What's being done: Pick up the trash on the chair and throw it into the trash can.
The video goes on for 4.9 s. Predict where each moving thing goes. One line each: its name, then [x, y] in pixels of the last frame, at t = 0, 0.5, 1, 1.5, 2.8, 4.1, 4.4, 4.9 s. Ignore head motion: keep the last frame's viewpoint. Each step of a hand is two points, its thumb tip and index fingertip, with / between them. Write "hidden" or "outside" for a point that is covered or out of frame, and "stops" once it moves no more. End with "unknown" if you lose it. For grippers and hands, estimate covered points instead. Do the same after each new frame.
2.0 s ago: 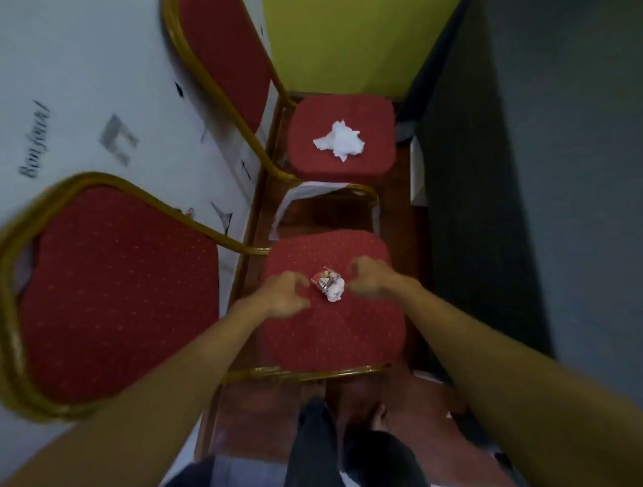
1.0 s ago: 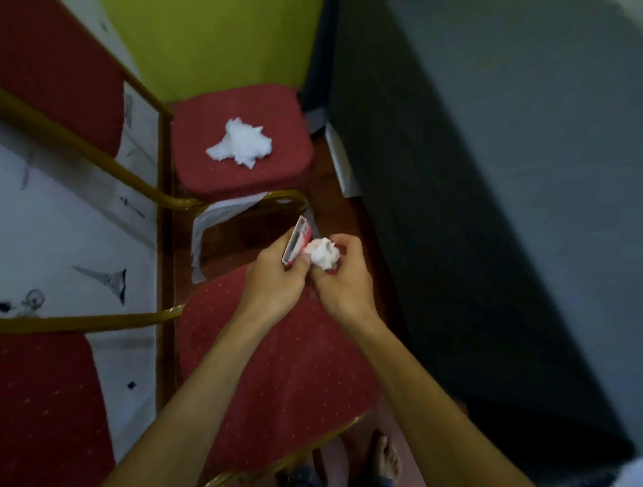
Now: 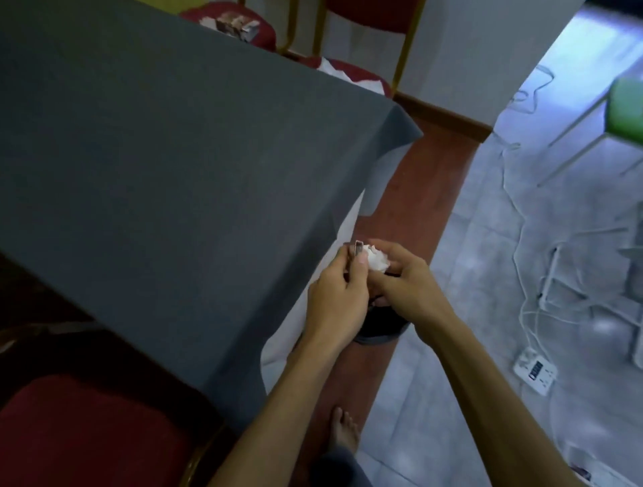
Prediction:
small red and white carton: [355, 249] [352, 282] [357, 266] hidden hidden hidden hidden hidden
small white tissue ball: [376, 259] [371, 293] hidden hidden hidden hidden hidden hidden
crumpled white tissue: outside outside outside outside outside outside [11, 118] [353, 223]
left hand: [362, 251]/[367, 243] [367, 289]/[361, 290] [357, 177]/[357, 157] outside outside outside [28, 141]/[27, 106] [346, 232]/[342, 208]
right hand: [362, 270]/[366, 244] [374, 297]/[380, 276] [373, 182]/[373, 174] outside outside outside [36, 143]/[36, 122] [359, 233]/[357, 225]

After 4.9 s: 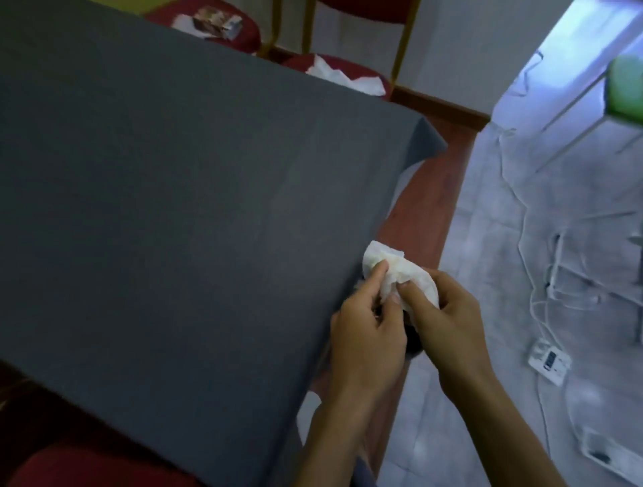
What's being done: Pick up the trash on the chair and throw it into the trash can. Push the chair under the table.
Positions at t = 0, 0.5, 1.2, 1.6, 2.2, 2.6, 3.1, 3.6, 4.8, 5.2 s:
crumpled white tissue: [400, 273] [376, 325] [380, 313] [373, 319] stops
red chair with gold frame: [85, 470] [85, 470] [85, 470] [85, 470] [85, 470] [85, 470] outside outside outside outside
left hand: [395, 288]/[384, 254] [379, 330]/[384, 329] [381, 315]/[396, 312] [399, 244]/[392, 217] unknown
right hand: [404, 281]/[402, 273] [386, 322]/[389, 319] [400, 322]/[399, 312] [431, 262]/[424, 252] unknown

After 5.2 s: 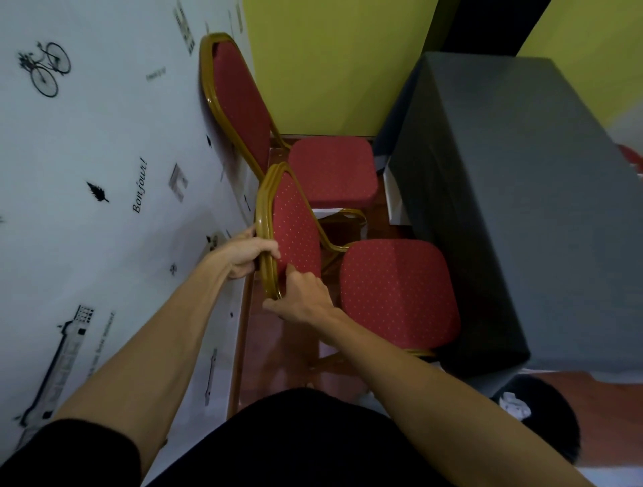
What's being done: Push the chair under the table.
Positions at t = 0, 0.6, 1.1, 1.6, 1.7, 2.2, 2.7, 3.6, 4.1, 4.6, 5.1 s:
red chair with gold frame and white wrapping: [296, 164] [296, 164] [296, 164] [296, 164] [295, 165] [297, 171] [313, 171] [329, 175] stops
left hand: [280, 261]/[285, 231] [279, 223]/[276, 213] [231, 160]/[229, 156] [227, 103]/[227, 106] [229, 102]/[224, 107] [226, 107]/[224, 102] [252, 124]/[253, 118] [272, 98]/[270, 77] [271, 98]/[265, 79] [272, 143]/[281, 161] [282, 189]/[285, 196]
right hand: [261, 303]/[286, 281] [290, 255]/[299, 255] [295, 158]/[293, 169] [261, 108]/[265, 112] [261, 110]/[265, 114] [262, 115]/[269, 118] [274, 126]/[278, 125] [272, 132]/[281, 129] [278, 134]/[282, 128] [291, 177]/[294, 175] [275, 228]/[283, 213]

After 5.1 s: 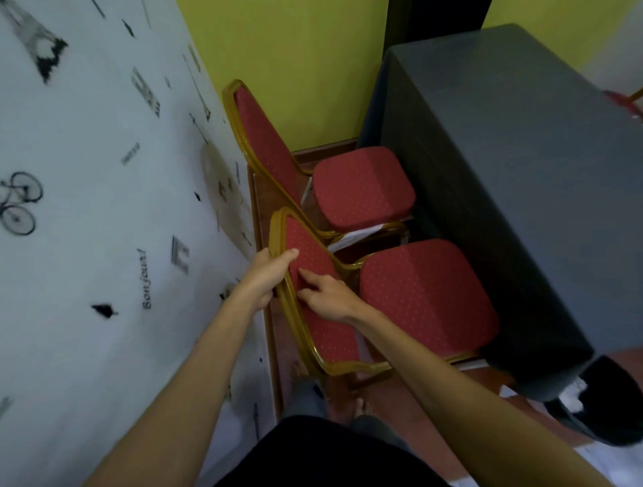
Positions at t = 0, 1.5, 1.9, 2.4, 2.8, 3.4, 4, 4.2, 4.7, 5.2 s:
red chair with gold frame: [372, 301] [353, 294] [353, 293] [354, 296] [354, 296] [353, 296] [353, 295] [352, 296] [352, 297] [353, 269]
left hand: [294, 246]/[299, 252] [258, 269]/[261, 259] [260, 267]/[264, 259] [263, 266]/[258, 258] [263, 267]/[257, 258] [262, 267]/[258, 259] [265, 268]/[261, 263] [267, 272]/[260, 266] [262, 288]/[261, 280] [306, 307]/[289, 272]
right hand: [298, 290]/[299, 266] [249, 352]/[271, 277] [250, 353]/[272, 278] [255, 353]/[273, 277] [255, 354]/[271, 278] [252, 357]/[272, 279] [250, 351]/[276, 284] [249, 350]/[277, 285] [269, 341]/[277, 320] [360, 323]/[345, 309]

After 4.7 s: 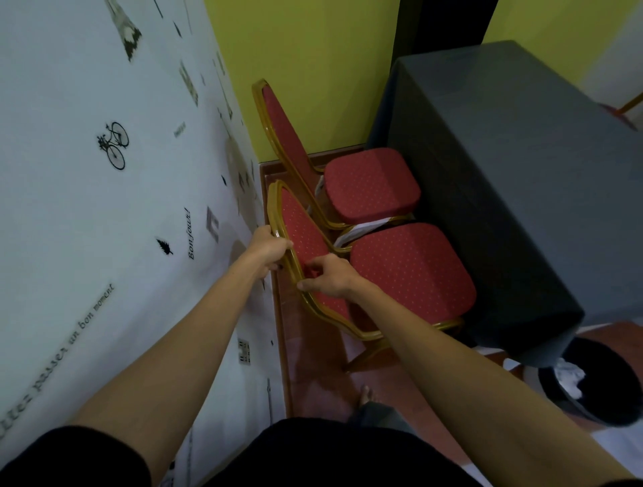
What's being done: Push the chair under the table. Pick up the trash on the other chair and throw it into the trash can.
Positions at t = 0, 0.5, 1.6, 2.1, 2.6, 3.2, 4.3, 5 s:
red chair with gold frame: [361, 280] [360, 261] stops
left hand: [292, 242]/[290, 237] [331, 256]/[315, 229] outside outside outside outside outside outside
right hand: [297, 286]/[303, 272] [377, 272]/[363, 264] outside outside outside outside outside outside

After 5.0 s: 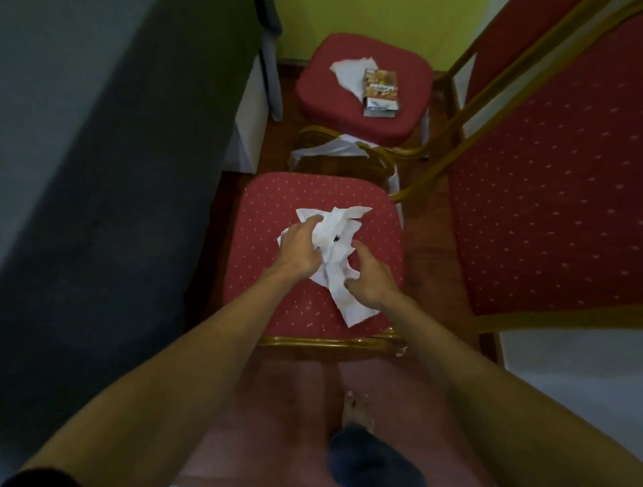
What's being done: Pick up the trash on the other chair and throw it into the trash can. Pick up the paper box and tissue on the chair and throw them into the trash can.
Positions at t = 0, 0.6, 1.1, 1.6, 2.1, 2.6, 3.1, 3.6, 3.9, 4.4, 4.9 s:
large crumpled white tissue: [335, 251] [328, 283] [196, 363] outside [45, 454] [70, 442] [92, 446] [92, 446] hidden hidden hidden
left hand: [319, 250]/[318, 216] [311, 287]/[319, 285] [168, 405]/[161, 361] outside outside/[11, 482] [45, 472]/[40, 457] outside outside [25, 302]/[57, 236] [311, 91]/[316, 79] [338, 20]/[343, 17]
right hand: [343, 277]/[351, 239] [340, 290]/[333, 284] [207, 391]/[193, 352] outside [47, 475]/[39, 456] [78, 463]/[65, 433] outside outside [106, 301]/[133, 214] [360, 114]/[368, 96] [377, 33]/[388, 36]

